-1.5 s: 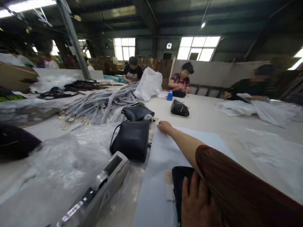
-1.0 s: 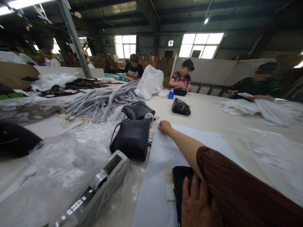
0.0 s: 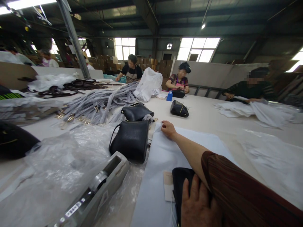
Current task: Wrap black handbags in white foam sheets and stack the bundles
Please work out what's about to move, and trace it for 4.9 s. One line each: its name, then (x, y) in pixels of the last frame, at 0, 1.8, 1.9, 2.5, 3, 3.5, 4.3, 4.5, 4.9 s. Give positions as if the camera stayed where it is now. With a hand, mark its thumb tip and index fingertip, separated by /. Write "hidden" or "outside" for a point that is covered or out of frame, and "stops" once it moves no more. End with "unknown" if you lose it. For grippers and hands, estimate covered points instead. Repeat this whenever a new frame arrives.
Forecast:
black handbag with paper tag: (192, 192) hidden (216, 223) (212, 206) (207, 218) (203, 205) stops
white foam sheet: (182, 177) hidden hidden outside hidden hidden hidden hidden outside
right hand: (163, 128)/(162, 129) outside/(163, 211) outside/(190, 189) (220, 176)/(212, 170) outside outside outside outside outside

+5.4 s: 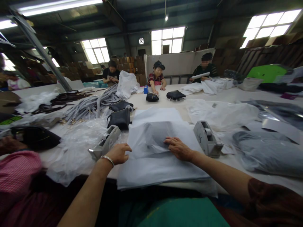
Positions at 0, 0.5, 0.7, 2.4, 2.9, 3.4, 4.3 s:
coiled wrapped strap with gold clasps: (129, 108) (129, 108) (129, 108) (128, 107) (130, 101) (144, 116) (147, 116)
left hand: (127, 154)/(132, 151) (167, 135)/(167, 129) (165, 138)/(165, 128) unknown
right hand: (171, 149)/(169, 152) (170, 150)/(166, 152) (167, 147)/(165, 147) (131, 109)/(127, 105) (134, 100)/(134, 99) (145, 112)/(148, 113) (170, 144)/(168, 133)

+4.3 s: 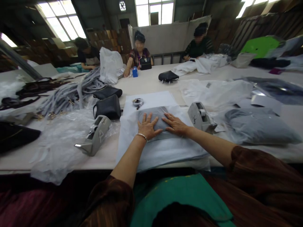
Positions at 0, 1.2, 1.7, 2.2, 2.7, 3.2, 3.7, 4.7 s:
left hand: (162, 130)/(157, 118) (143, 120)/(139, 113) (143, 118)/(139, 111) (159, 130)/(158, 119) (160, 136)/(159, 120) unknown
right hand: (165, 129)/(162, 119) (158, 135)/(153, 123) (158, 135)/(153, 122) (161, 135)/(155, 123) (174, 133)/(173, 122) (172, 160)/(172, 161) (174, 156)/(172, 158) (168, 162)/(170, 165)

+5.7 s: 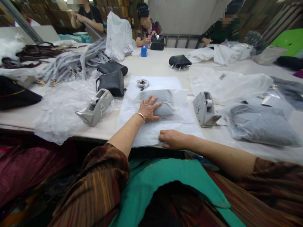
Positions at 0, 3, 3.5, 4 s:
right hand: (164, 145)/(163, 143) (74, 108)/(77, 106) (71, 106)/(72, 105) (119, 105)/(129, 111)

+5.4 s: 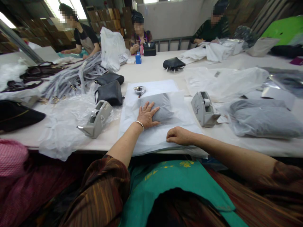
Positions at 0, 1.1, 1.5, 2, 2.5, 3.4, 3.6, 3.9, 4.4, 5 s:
white foam sheet: (160, 122) (156, 114) (153, 114) (150, 114) (150, 114) (153, 114) (154, 113) (154, 112) (158, 112) (159, 111)
left hand: (159, 124)/(158, 108) (146, 111)/(145, 104) (122, 115)/(126, 115) (110, 108)/(111, 109) (114, 120)/(117, 123) (125, 99)/(123, 101) (121, 101)/(120, 99) (129, 95)/(129, 90) (155, 115)/(157, 108) (155, 116)/(158, 108)
right hand: (168, 141)/(168, 143) (156, 104)/(157, 105) (157, 104)/(158, 105) (156, 105)/(158, 106) (156, 105)/(158, 106) (156, 105)/(158, 106) (156, 105)/(157, 106) (156, 105)/(157, 106) (164, 98)/(163, 95) (180, 100)/(181, 96)

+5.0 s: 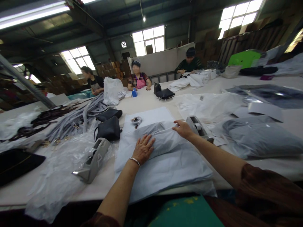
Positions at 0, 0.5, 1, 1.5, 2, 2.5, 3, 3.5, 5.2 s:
left hand: (153, 147)/(155, 139) (153, 147)/(155, 139) (153, 147)/(155, 139) (153, 147)/(155, 139) (152, 149)/(154, 140) (154, 148)/(156, 140) (147, 146)/(144, 137) (157, 151)/(157, 141) (155, 151)/(156, 141)
right hand: (174, 127)/(174, 123) (170, 122)/(177, 120) (172, 122)/(170, 119) (167, 123)/(171, 119) (169, 120)/(167, 116) (153, 139)/(151, 131) (155, 140)/(155, 131) (156, 139)/(156, 130) unknown

